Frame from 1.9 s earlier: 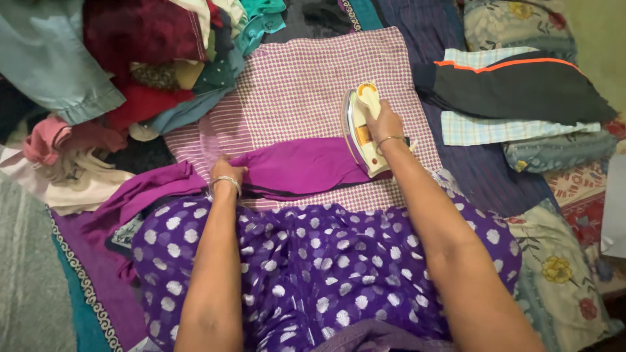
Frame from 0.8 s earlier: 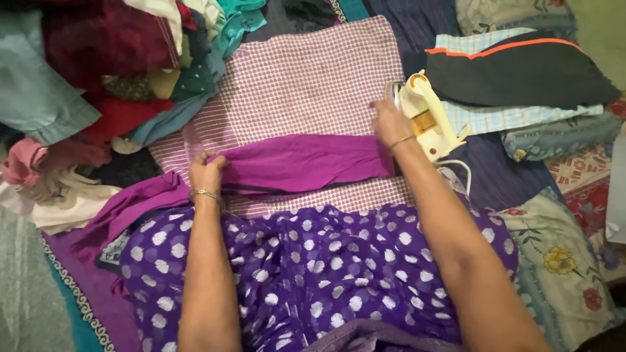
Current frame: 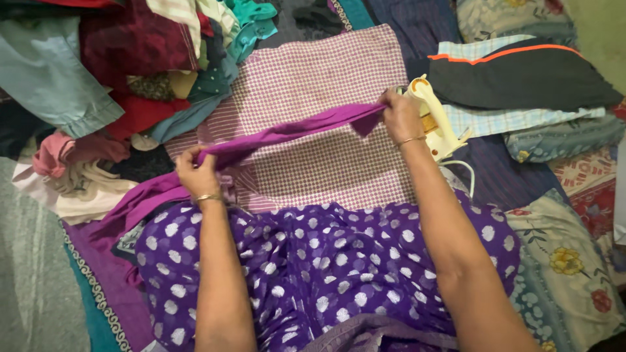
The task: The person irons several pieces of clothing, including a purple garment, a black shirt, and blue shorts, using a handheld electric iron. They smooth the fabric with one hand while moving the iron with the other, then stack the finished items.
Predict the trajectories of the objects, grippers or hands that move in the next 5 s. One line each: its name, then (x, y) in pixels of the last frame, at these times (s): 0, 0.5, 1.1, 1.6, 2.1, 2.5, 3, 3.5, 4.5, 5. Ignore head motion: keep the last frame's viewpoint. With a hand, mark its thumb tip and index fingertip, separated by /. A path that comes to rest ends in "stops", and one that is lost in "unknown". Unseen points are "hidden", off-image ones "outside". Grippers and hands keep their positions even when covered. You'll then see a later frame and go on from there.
cream electric iron: (430, 119) (430, 119) (430, 119) (430, 119) (430, 119) (430, 119) (418, 119) (377, 138) (370, 154) (341, 138)
purple pants with black trim: (291, 130) (296, 128) (301, 150) (298, 155) (298, 157) (301, 157) (298, 153) (296, 158) (297, 155) (297, 162)
left hand: (211, 152)/(203, 149) (215, 150)/(211, 140) (226, 156)/(219, 153) (215, 165)/(214, 150) (215, 167)/(217, 154) (218, 165)/(216, 156) (218, 162)/(214, 156) (221, 161)/(216, 156) (217, 166)/(212, 154) (220, 165)/(219, 158)
right hand: (389, 106)/(382, 101) (383, 107)/(382, 102) (370, 159)/(369, 151) (368, 162)/(371, 155) (375, 148)/(377, 137) (429, 104)/(448, 100) (421, 111)/(427, 114) (377, 125)/(391, 121) (363, 135)/(372, 133) (340, 119)/(353, 117)

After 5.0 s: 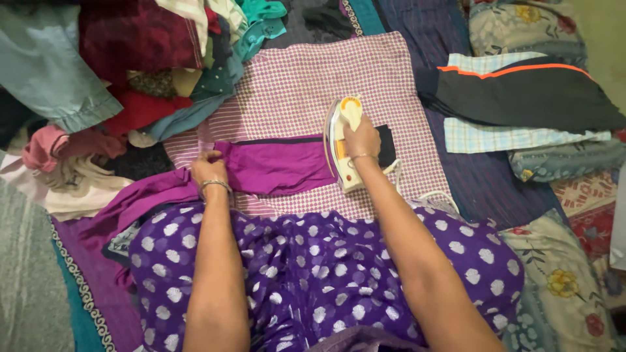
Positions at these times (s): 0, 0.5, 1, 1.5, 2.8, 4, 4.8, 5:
cream electric iron: (346, 145) (346, 151) (328, 167) (316, 142) (291, 154) (264, 171) (325, 180) (339, 175)
purple pants with black trim: (297, 164) (293, 160) (291, 162) (286, 162) (268, 164) (313, 161) (292, 158) (295, 163)
right hand: (346, 124)/(358, 123) (348, 133)/(354, 127) (326, 153)/(338, 146) (315, 125)/(324, 117) (286, 136)/(297, 128) (264, 154)/(274, 144) (324, 162)/(340, 158) (338, 153)/(352, 149)

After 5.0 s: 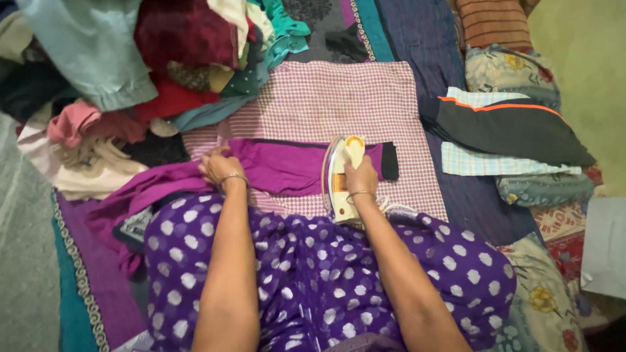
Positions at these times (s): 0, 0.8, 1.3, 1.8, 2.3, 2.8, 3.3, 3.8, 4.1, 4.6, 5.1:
cream electric iron: (345, 180) (344, 168) (390, 174) (402, 151) (408, 152) (424, 163) (436, 173) stops
purple pants with black trim: (303, 166) (311, 167) (311, 167) (311, 167) (311, 167) (311, 167) (304, 169) (332, 167) (294, 169) (308, 167) (371, 198)
left hand: (229, 158)/(230, 148) (289, 186)/(283, 156) (292, 179)/(279, 156) (292, 185)/(277, 156) (292, 186)/(276, 156) (292, 187)/(276, 156) (300, 192)/(292, 164) (329, 188)/(319, 167) (259, 144)/(261, 148) (287, 165)/(271, 157) (379, 195)/(379, 156)
right hand: (344, 161)/(356, 160) (348, 152)/(360, 148) (393, 160)/(409, 158) (412, 131)/(420, 129) (417, 132)/(428, 131) (421, 136)/(433, 135) (367, 171)/(389, 168) (388, 143)/(405, 137) (305, 153)/(319, 144) (326, 174)/(340, 148) (393, 184)/(399, 165)

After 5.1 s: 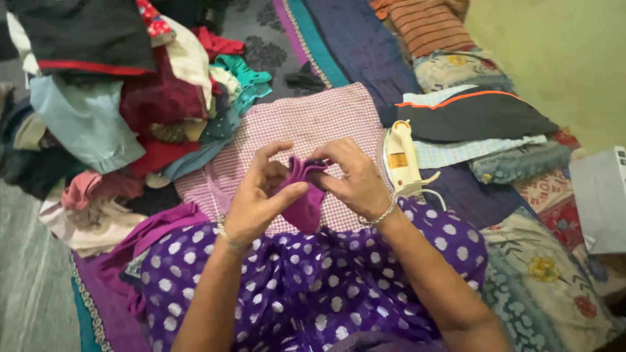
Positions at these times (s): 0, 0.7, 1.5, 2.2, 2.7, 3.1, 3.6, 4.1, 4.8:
purple pants with black trim: (302, 192) (335, 198) (293, 207) (381, 76) (507, 98) (507, 98) (486, 106) (463, 103) (463, 103)
left hand: (299, 185)/(297, 156) (246, 166)/(238, 146) (273, 153)/(273, 141) (304, 158)/(302, 149) (320, 170)/(315, 156) (348, 171)/(346, 159) (299, 198)/(294, 189) (295, 197)/(294, 187) (218, 177)/(214, 166)
right hand: (315, 176)/(314, 159) (430, 195)/(431, 177) (347, 220)/(305, 171) (439, 39)/(431, 36) unknown

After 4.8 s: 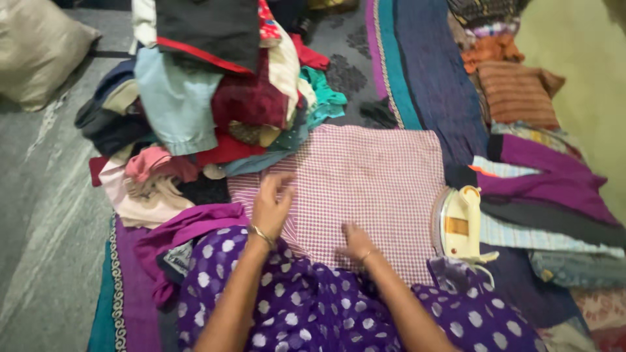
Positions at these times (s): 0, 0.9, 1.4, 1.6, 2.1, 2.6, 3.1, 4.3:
dark gray pants with red stripe: (207, 29) (218, 40) (330, 181) (341, 214) (375, 254) (367, 256) (353, 262) (312, 199)
left hand: (291, 189)/(291, 177) (245, 79)/(242, 66) (311, 178)/(316, 168) (311, 182)/(315, 173) (349, 264)/(352, 220) (354, 263)/(350, 236) (345, 258)/(339, 249) (257, 191)/(240, 178)
right hand: (336, 247)/(346, 221) (332, 280)/(345, 236) (326, 237)/(348, 215) (338, 235)/(339, 219) (394, 235)/(379, 228) (409, 244)/(379, 231) (373, 271)/(364, 239) (380, 214)/(381, 200)

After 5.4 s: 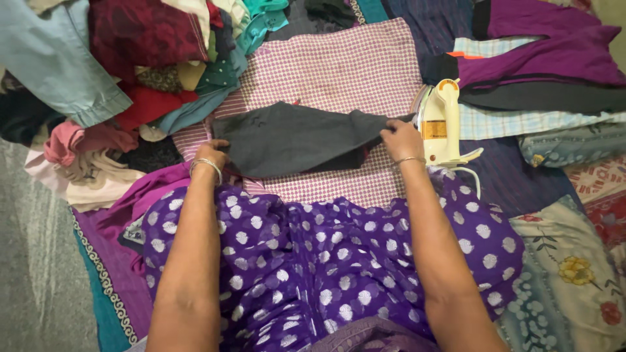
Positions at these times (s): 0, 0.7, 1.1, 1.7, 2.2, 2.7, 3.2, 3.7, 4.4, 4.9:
dark gray pants with red stripe: (295, 140) (299, 145) (296, 147) (303, 146) (307, 150) (312, 151) (312, 150) (320, 123) (310, 127) (311, 126)
left hand: (228, 158)/(224, 141) (236, 148)/(231, 140) (249, 150)/(237, 142) (245, 140)/(238, 137) (254, 143)/(239, 140) (236, 143)/(213, 144) (245, 152)/(230, 125) (238, 137)/(221, 127) (235, 134)/(213, 122) (235, 133)/(215, 124)
right hand: (381, 130)/(387, 121) (359, 150)/(378, 126) (353, 146)/(385, 121) (397, 138)/(412, 117) (382, 145)/(382, 134) (413, 154)/(412, 147) (409, 144)/(408, 135) (437, 107)/(434, 98) (350, 152)/(352, 125) (357, 146)/(349, 137)

